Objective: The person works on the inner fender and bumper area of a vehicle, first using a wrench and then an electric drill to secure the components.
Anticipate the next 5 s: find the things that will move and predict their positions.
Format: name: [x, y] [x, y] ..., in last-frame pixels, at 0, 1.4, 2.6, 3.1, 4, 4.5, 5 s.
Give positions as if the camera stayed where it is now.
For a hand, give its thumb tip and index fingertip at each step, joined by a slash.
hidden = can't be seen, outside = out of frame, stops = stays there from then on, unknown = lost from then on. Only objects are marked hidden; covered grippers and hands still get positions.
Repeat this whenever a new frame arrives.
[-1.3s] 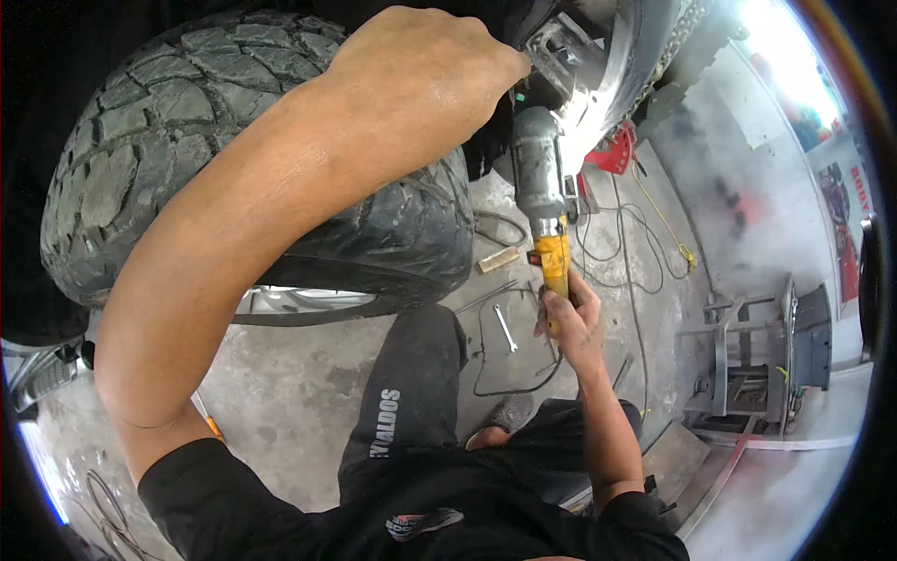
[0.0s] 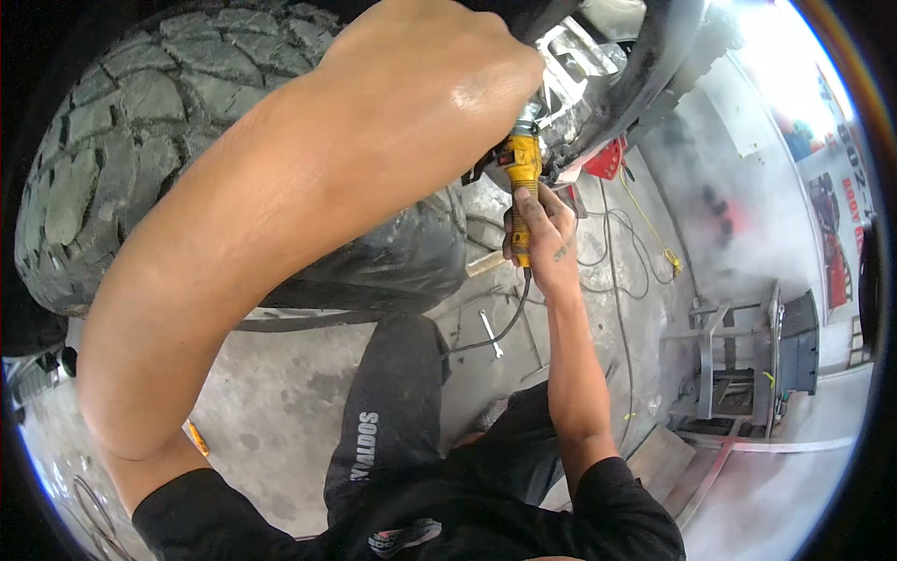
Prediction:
corded work light with yellow handle: [523, 157] [527, 154] [530, 159] [539, 160] [543, 170] [544, 200] [545, 207]
black plastic inner fender liner: [479, 165] hidden [476, 167] [485, 164] [494, 154] [486, 156] [483, 153]
left hand: [488, 81]/[514, 69] [487, 86]/[498, 78] [500, 102]/[489, 92] [488, 100]/[483, 89] [476, 97]/[481, 84] [479, 87]/[479, 84] [465, 75]/[512, 61]
right hand: [525, 186]/[510, 194] [533, 198]/[516, 202] [537, 201]/[518, 199] [547, 206]/[531, 203] [548, 221]/[523, 204] [542, 263]/[527, 241] [546, 280]/[528, 244]

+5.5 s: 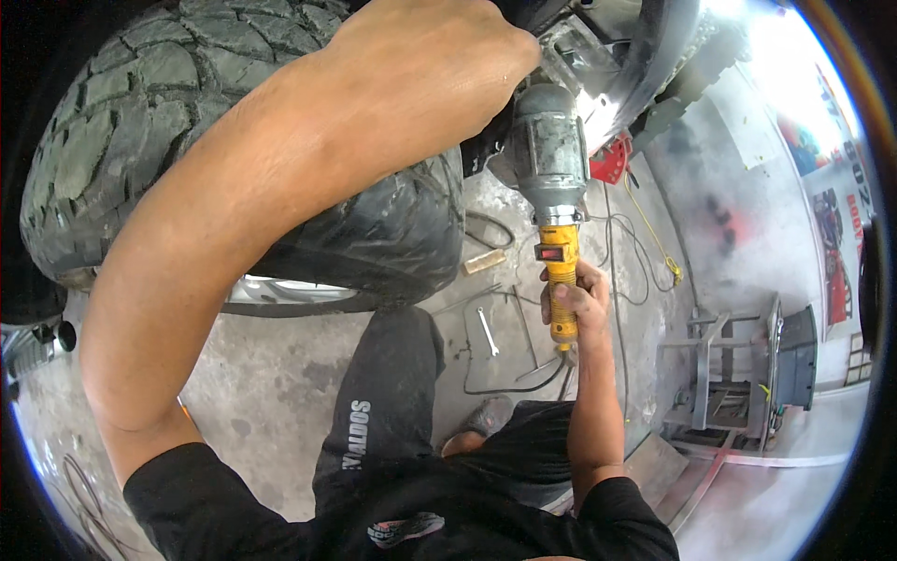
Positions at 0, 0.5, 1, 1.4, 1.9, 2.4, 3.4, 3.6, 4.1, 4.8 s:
corded work light with yellow handle: [556, 217] [565, 214] [568, 213] [569, 214] [565, 218] [548, 220] [540, 231] [537, 235] [515, 246] [517, 260]
black plastic inner fender liner: [484, 146] [477, 152] [474, 157] [480, 155] [483, 146] [494, 130] [497, 125] [495, 131] [522, 98] [520, 102]
left hand: [486, 71]/[482, 71] [502, 81]/[488, 85] [498, 83]/[492, 82] [500, 82]/[490, 83] [498, 78]/[492, 79] [461, 65]/[509, 50] [459, 67]/[510, 52] [463, 68]/[513, 54] [456, 63]/[517, 51] [466, 61]/[519, 44]
right hand: [558, 284]/[546, 268] [568, 289]/[552, 268] [564, 291]/[549, 269] [566, 288]/[552, 267] [568, 293]/[551, 275] [547, 291]/[532, 262] [532, 300]/[525, 285] [531, 302]/[523, 291] [517, 310]/[504, 299] [526, 324]/[506, 304]

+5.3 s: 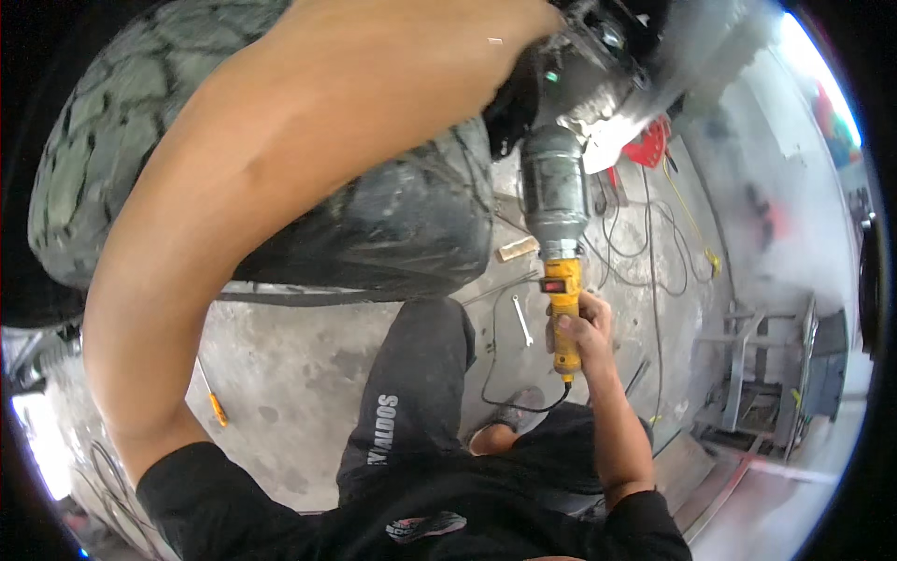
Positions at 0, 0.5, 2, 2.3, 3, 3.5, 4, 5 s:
corded work light with yellow handle: [559, 250] [536, 252] [559, 261] [537, 264] [483, 285] [471, 274] stops
black plastic inner fender liner: [510, 109] [556, 23] [558, 24] [555, 20] [544, 25] [543, 31] [525, 27] [522, 24]
left hand: [468, 42]/[492, 30] [462, 29]/[521, 10] [463, 21]/[524, 8] [461, 19]/[521, 8] [449, 22]/[500, 3] [456, 23]/[515, 12] [449, 28]/[505, 19] [464, 55]/[510, 50]
right hand: [551, 316]/[536, 294] [543, 319]/[526, 308] [569, 317]/[574, 322] [537, 311]/[550, 311] [478, 318]/[492, 317] [479, 148]/[478, 135] [491, 150]/[471, 143] [492, 132]/[486, 114]

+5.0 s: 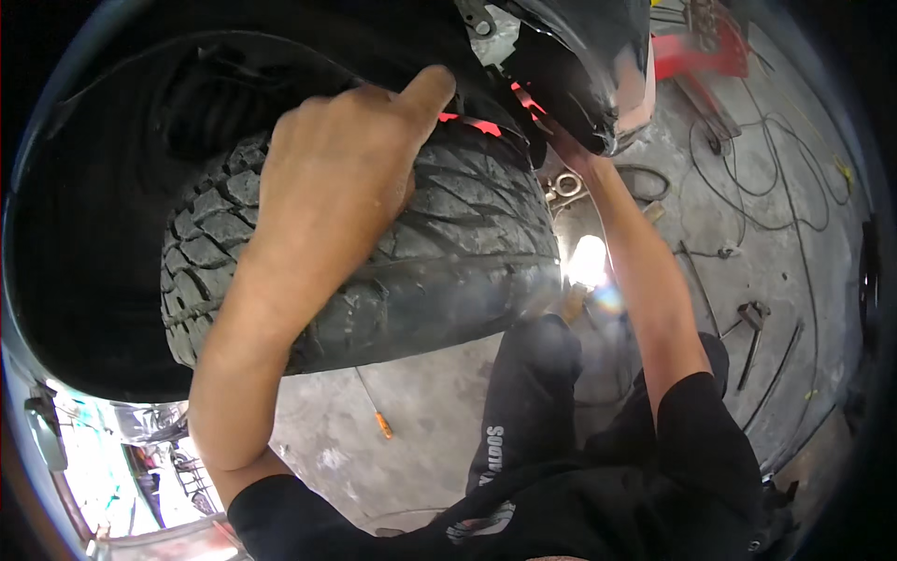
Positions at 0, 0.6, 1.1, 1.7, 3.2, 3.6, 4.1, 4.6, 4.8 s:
blue-handled hand tool: hidden hidden hidden hidden hidden hidden hidden [464, 192] [467, 174]
black plastic inner fender liner: [406, 49] [423, 28] [420, 33] [415, 36] [414, 28] [405, 27] [400, 1] outside outside
left hand: [375, 135]/[416, 92] [407, 121]/[437, 81] [411, 125]/[432, 91] [403, 127]/[442, 81] [425, 123]/[449, 75] [413, 113]/[449, 59] [426, 126]/[469, 41] [449, 99]/outside [447, 88]/outside
right hand: [546, 116]/[532, 98] [538, 98]/[531, 78] [557, 86]/[533, 76] [565, 88]/[546, 75] unknown

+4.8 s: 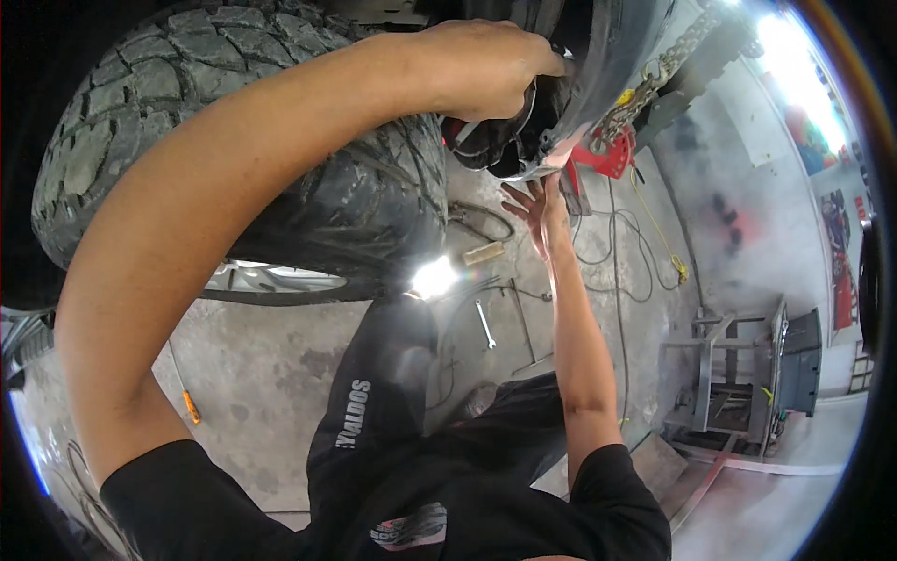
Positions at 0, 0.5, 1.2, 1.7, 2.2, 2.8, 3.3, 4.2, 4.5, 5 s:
black plastic inner fender liner: [526, 17] [533, 17] [552, 20] [555, 18] [564, 27] [474, 142] stops
left hand: [507, 79]/[560, 66] [500, 86]/[553, 71] [513, 83]/[562, 72] [524, 84]/[553, 74] [520, 86]/[533, 69] [485, 104]/[483, 90] [506, 104]/[518, 89] unknown
right hand: [555, 169]/[531, 156] [547, 129]/[612, 109] [559, 118]/[636, 94] [559, 120]/[635, 96] [555, 124]/[636, 95] [514, 191]/[517, 166] [558, 178]/[545, 138] [532, 160]/[536, 165] [533, 155]/[539, 162] [547, 182]/[545, 164]

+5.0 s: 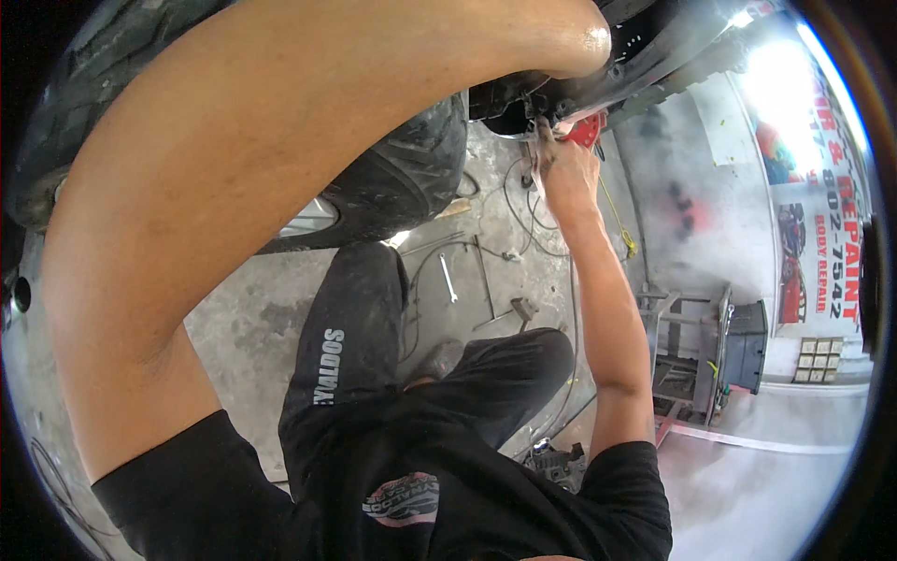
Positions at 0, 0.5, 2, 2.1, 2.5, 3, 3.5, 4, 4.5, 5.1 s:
right hand: [547, 145]/[546, 128] [544, 173]/[539, 125] [536, 170]/[538, 127] [537, 173]/[539, 127] [537, 172]/[539, 126] [551, 144]/[546, 115] [546, 142]/[536, 123] [551, 152]/[547, 127] [561, 116]/[564, 86] [561, 68]/[571, 72]

